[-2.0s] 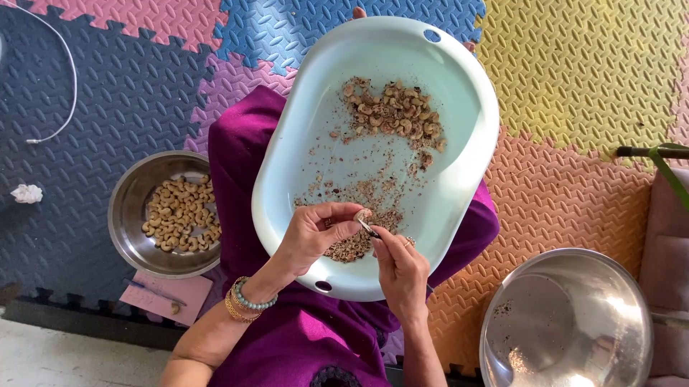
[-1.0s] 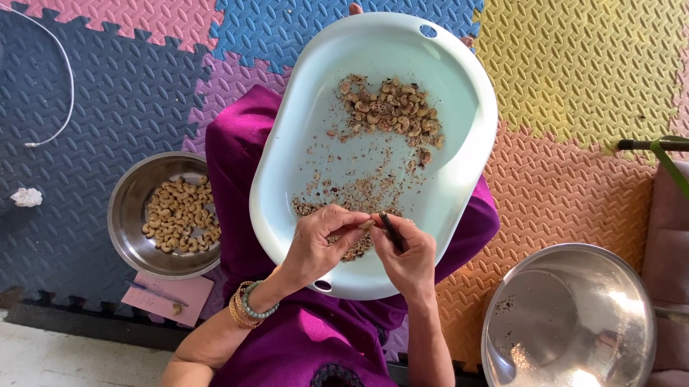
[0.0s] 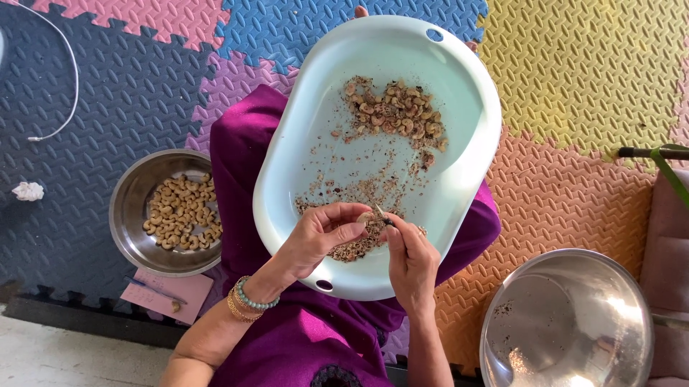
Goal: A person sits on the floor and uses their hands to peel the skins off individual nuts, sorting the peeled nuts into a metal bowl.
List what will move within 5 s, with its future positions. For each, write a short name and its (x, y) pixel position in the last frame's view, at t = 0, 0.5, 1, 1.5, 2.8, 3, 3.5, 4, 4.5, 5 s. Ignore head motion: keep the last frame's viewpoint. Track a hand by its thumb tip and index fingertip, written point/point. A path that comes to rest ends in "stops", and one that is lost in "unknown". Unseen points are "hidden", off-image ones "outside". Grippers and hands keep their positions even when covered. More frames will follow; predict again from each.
cashew nut: (365, 217) (364, 214) (369, 220) (361, 210) (348, 211) (350, 212) (350, 212) (352, 217) (351, 208) (357, 213)
small black-handled knife: (389, 223) (378, 231) (387, 215) (376, 230) (373, 221) (367, 228) (364, 226) (372, 206) (372, 222) (373, 225)
left hand: (362, 227)/(367, 212) (359, 229)/(363, 212) (364, 232)/(367, 219) (359, 220)/(360, 206) (348, 220)/(346, 207) (353, 223)/(347, 209) (353, 223)/(346, 210) (354, 228)/(351, 216) (345, 215)/(348, 203) (355, 224)/(354, 214)
right hand: (391, 228)/(382, 216) (378, 238)/(380, 222) (389, 220)/(386, 210) (377, 236)/(373, 224) (375, 228)/(362, 223) (369, 233)/(365, 221) (366, 232)/(364, 219) (376, 209)/(375, 204) (373, 229)/(370, 217) (375, 232)/(374, 217)

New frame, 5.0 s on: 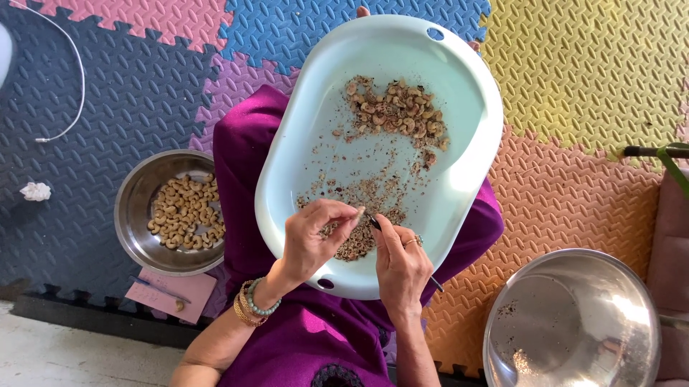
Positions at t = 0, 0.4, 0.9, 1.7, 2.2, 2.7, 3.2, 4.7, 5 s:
small black-handled knife: (376, 224) (388, 233) (386, 227) (376, 235) (376, 235) (375, 232) (380, 232) (373, 239) (374, 238)
left hand: (357, 222)/(357, 212) (356, 217)/(363, 207) (360, 225)/(367, 215) (358, 232)/(365, 212) (356, 230)/(362, 213) (355, 227)/(358, 215) (348, 218)/(353, 200) (352, 235)/(352, 218) (353, 236)/(358, 215)
right hand: (378, 230)/(377, 216) (376, 231)/(378, 216) (389, 232)/(382, 220) (377, 244)/(375, 228) (375, 244)/(376, 230) (381, 236)/(377, 225) (384, 238)/(377, 227) (373, 246)/(371, 231) (374, 244)/(372, 230)

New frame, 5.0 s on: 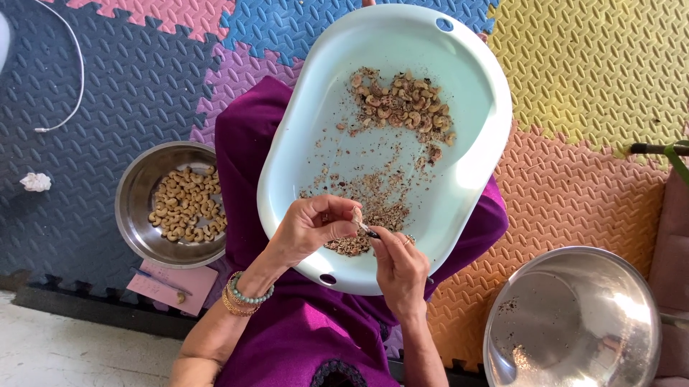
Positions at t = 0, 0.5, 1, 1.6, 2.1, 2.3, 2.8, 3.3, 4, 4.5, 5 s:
left hand: (352, 233)/(357, 211) (356, 229)/(362, 215) (358, 227)/(365, 206) (355, 218)/(364, 195) (353, 220)/(365, 200) (356, 221)/(367, 200) (357, 223)/(364, 203) (357, 221)/(365, 202) (354, 218)/(364, 200) (355, 224)/(357, 208) (354, 223)/(356, 210)
right hand: (373, 240)/(372, 226) (375, 240)/(376, 226) (380, 236)/(372, 231) (381, 233)/(377, 220) (388, 234)/(383, 222) (382, 235)/(376, 224) (379, 236)/(373, 228) (382, 233)/(377, 223) (387, 234)/(381, 222) (381, 233)/(376, 223) (380, 229)/(377, 219)

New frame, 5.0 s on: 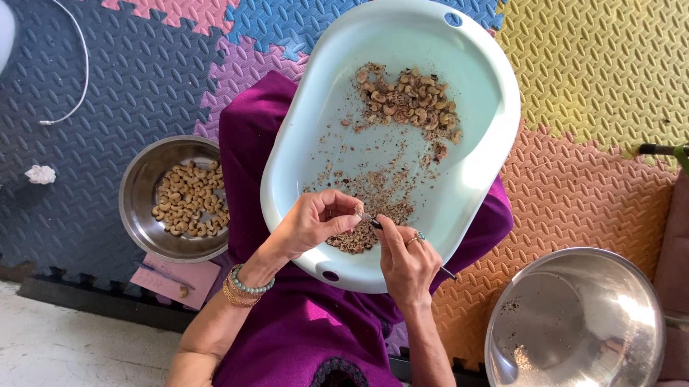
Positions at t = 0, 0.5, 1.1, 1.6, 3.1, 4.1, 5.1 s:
small black-handled knife: (377, 225) (384, 228) (378, 227) (386, 221) (383, 229) (391, 226) (378, 227)

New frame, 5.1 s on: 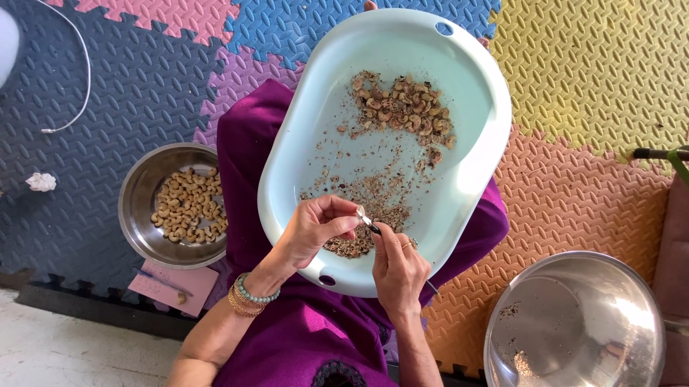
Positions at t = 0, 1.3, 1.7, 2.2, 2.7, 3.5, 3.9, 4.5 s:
cashew nut: (361, 212) (365, 223) (363, 216) (364, 220) (366, 221) (374, 240) (369, 232) (372, 231)
small black-handled knife: (376, 230) (385, 228) (379, 234) (389, 226) (388, 226) (381, 220) (396, 242) (388, 240)
left hand: (353, 224)/(357, 213) (356, 230)/(363, 218) (351, 223)/(359, 213) (359, 227)/(362, 215) (361, 230)/(364, 216) (365, 241)/(373, 232) (359, 225)/(368, 222) (363, 225)/(372, 217)
right hand: (379, 234)/(379, 222) (386, 235)/(386, 223) (382, 240)/(383, 228) (391, 230)/(382, 227) (389, 231)/(380, 222) (384, 225)/(379, 219) (378, 236)/(377, 227) (372, 239)/(371, 236)

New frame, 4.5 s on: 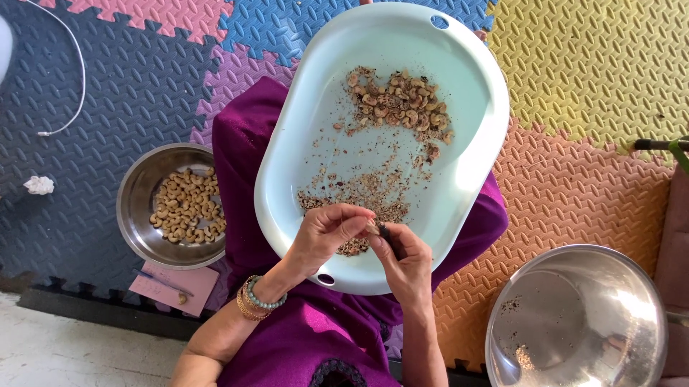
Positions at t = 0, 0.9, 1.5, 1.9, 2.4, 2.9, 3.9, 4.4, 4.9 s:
left hand: (362, 222)/(371, 213) (375, 240)/(375, 220) (369, 229)/(367, 216) (369, 230)/(365, 221) (360, 232)/(354, 227) (372, 235)/(368, 230) (368, 242)/(366, 223) (362, 229)/(359, 219) (362, 230)/(358, 222)
right hand: (372, 236)/(370, 232) (380, 239)/(382, 229) (389, 247)/(391, 231) (389, 245)/(392, 231) (383, 239)/(383, 224) (380, 236)/(382, 225) (387, 241)/(389, 227) (384, 244)/(385, 229) (381, 245)/(382, 231)

